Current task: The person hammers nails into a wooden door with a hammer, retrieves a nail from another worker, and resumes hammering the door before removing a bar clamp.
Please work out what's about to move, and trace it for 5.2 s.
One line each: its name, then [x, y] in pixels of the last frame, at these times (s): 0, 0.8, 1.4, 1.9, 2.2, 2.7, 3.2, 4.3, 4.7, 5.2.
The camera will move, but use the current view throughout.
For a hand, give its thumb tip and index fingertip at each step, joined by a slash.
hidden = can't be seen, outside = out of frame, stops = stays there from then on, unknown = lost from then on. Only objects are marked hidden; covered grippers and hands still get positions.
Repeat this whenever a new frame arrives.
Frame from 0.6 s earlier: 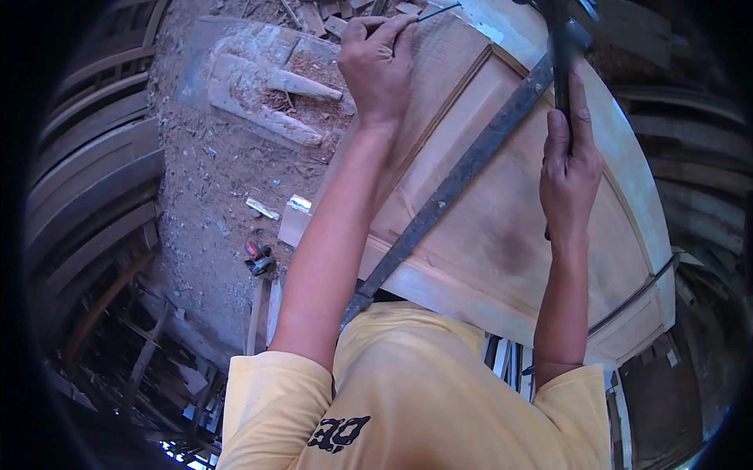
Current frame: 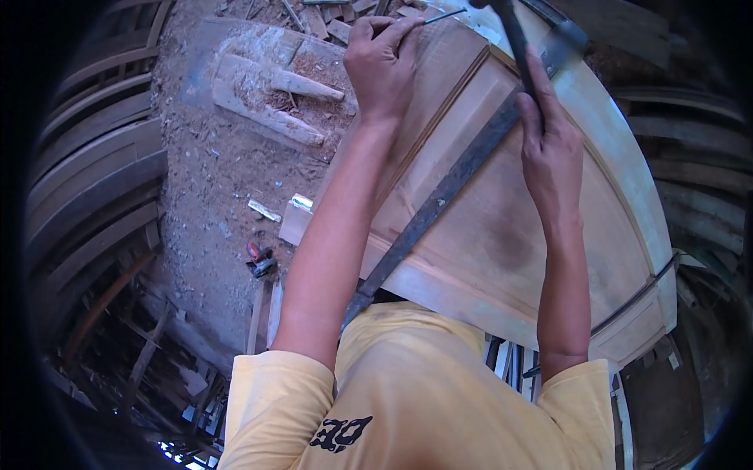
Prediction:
claw hammer with dark handle: [513, 38] [545, 122] [533, 308] [540, 315] stops
long metal nail: [444, 15] [456, 30] [572, 225] [591, 306] [629, 285] stops
steel bar clamp: [633, 300] [633, 300] [633, 300] [633, 300] [633, 300] [633, 300] [633, 300] [582, 321] [583, 320] [579, 330]
left hand: [420, 31]/[420, 20] [430, 34]/[433, 22] [466, 230]/[464, 218] [581, 304]/[584, 299] [621, 285]/[622, 277] [618, 281]/[619, 278] [620, 286]/[621, 278] [550, 330]/[565, 324] [551, 334]/[565, 327] [584, 332]/[586, 317]
right hand: [525, 100]/[536, 55] [539, 194]/[568, 161] [515, 337]/[528, 333] [565, 364]/[575, 365] [575, 358]/[583, 357] [651, 299]/[660, 297] [587, 366]/[587, 366] [542, 368]/[533, 362] stops

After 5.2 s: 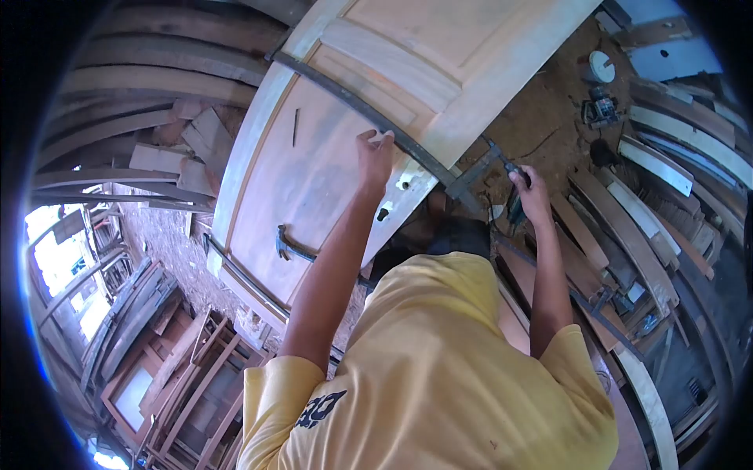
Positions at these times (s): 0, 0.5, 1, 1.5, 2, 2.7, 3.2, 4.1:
steel bar clamp: [398, 136] [380, 133] [396, 181] [487, 316] [510, 336] [545, 252] [604, 286] hidden
left hand: [389, 135]/[376, 135] [373, 118]/[377, 127] [354, 125]/[371, 141] [510, 262]/[505, 271] [541, 290]/[532, 290] [571, 241]/[563, 249] [605, 263]/[594, 264] [329, 348]/[322, 353]
right hand: [510, 175]/[518, 170] [501, 193]/[510, 197] [526, 289]/[544, 275] [506, 413]/[515, 403] [503, 441]/[512, 434] [547, 387]/[548, 387] [618, 328]/[606, 331] [453, 264]/[459, 262]

